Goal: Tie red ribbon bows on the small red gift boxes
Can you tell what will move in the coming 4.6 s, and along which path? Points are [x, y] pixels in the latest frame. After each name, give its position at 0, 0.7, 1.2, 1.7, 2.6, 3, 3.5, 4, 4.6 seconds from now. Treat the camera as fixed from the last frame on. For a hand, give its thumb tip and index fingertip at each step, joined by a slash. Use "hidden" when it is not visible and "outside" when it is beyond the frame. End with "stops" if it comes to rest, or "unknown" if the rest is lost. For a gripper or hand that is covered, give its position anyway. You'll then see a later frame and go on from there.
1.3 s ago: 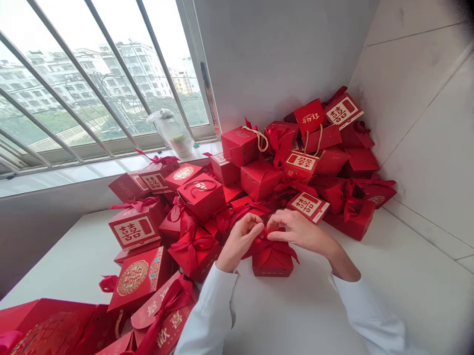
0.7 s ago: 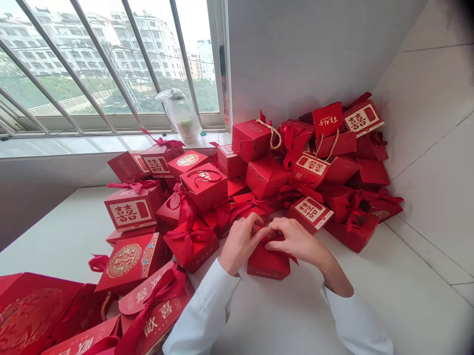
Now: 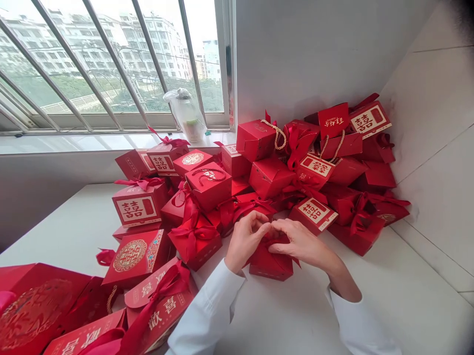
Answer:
left hand: [272, 224]/[269, 223] [279, 238]/[274, 245] [277, 240]/[273, 247] [273, 227]/[272, 226] [267, 220]/[267, 218] [264, 225]/[268, 230] [268, 224]/[273, 223] [261, 243]/[255, 234] [258, 271]/[251, 284]
right hand: [273, 246]/[273, 242] [283, 228]/[284, 235] [282, 231]/[279, 227] [279, 227]/[278, 225] [268, 243]/[274, 246] [269, 247]/[273, 247] [272, 247]/[276, 247] [285, 240]/[283, 234] [290, 245]/[287, 228]

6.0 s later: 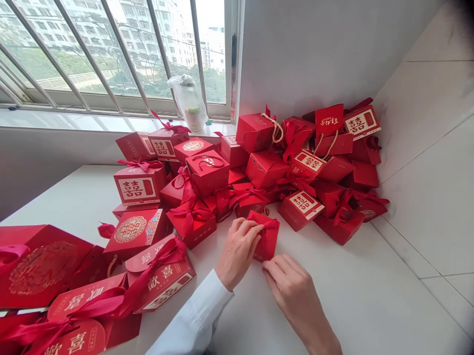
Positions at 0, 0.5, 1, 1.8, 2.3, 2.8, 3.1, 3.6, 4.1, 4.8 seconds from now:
left hand: [259, 235]/[267, 228] [248, 240]/[245, 235] [248, 246]/[245, 246] [247, 255]/[243, 262] [258, 230]/[259, 231] stops
right hand: [270, 269]/[262, 275] [259, 212]/[259, 215] [248, 223]/[253, 224] [256, 211]/[258, 216] [272, 227]/[271, 225] [275, 230]/[274, 225] [272, 232]/[274, 230] [272, 230]/[271, 230] [275, 233]/[274, 234] [271, 238]/[270, 238]

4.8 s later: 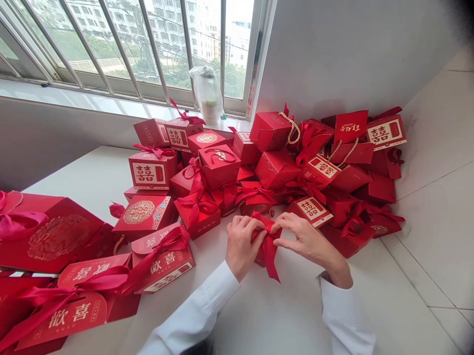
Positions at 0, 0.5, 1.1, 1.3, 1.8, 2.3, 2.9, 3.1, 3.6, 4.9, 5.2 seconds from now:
right hand: [274, 240]/[274, 239] [275, 239]/[278, 241] [273, 226]/[278, 228] [273, 225]/[279, 227] [274, 219]/[274, 222] [275, 224]/[271, 219] [281, 227]/[275, 218] [276, 225]/[270, 223] [281, 226]/[274, 225] stops

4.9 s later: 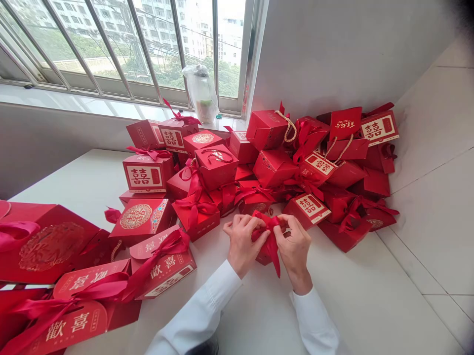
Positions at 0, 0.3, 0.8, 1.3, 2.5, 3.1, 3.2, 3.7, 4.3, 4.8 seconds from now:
left hand: [266, 230]/[265, 230] [263, 229]/[265, 232] [256, 218]/[255, 219] [258, 211]/[256, 218] [261, 217]/[261, 215] [257, 227]/[253, 223] [257, 231]/[251, 227] [266, 225]/[245, 234] [263, 219]/[250, 234] [261, 217]/[249, 232]

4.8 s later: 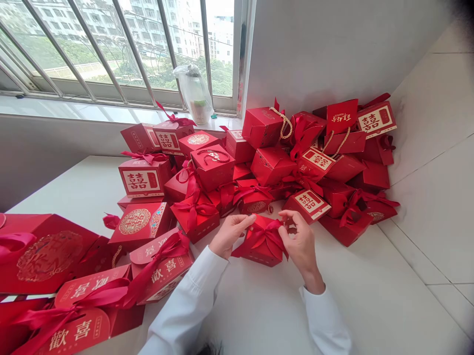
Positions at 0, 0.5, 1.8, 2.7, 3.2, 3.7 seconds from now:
small red gift box with ribbon bow: [263, 243] [260, 244] [265, 245] [268, 257] [268, 257] [263, 256]
left hand: [260, 216]/[249, 231] [262, 216]/[250, 232] [256, 218]/[252, 215] [254, 278]/[246, 277] [265, 275]/[248, 246] [267, 277]/[245, 227]
right hand: [283, 226]/[280, 218] [264, 228]/[263, 231] [280, 223]/[283, 216] [285, 242]/[283, 228] [277, 264]/[284, 224] [285, 251]/[283, 231]

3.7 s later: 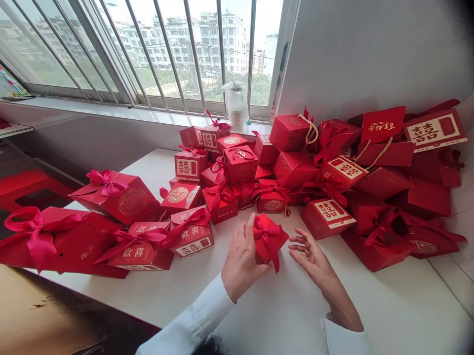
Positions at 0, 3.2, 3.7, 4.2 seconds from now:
left hand: [269, 262]/[257, 214] outside unknown
right hand: [292, 247]/[295, 230] outside [170, 317]/[148, 331] [255, 218]/[248, 221]

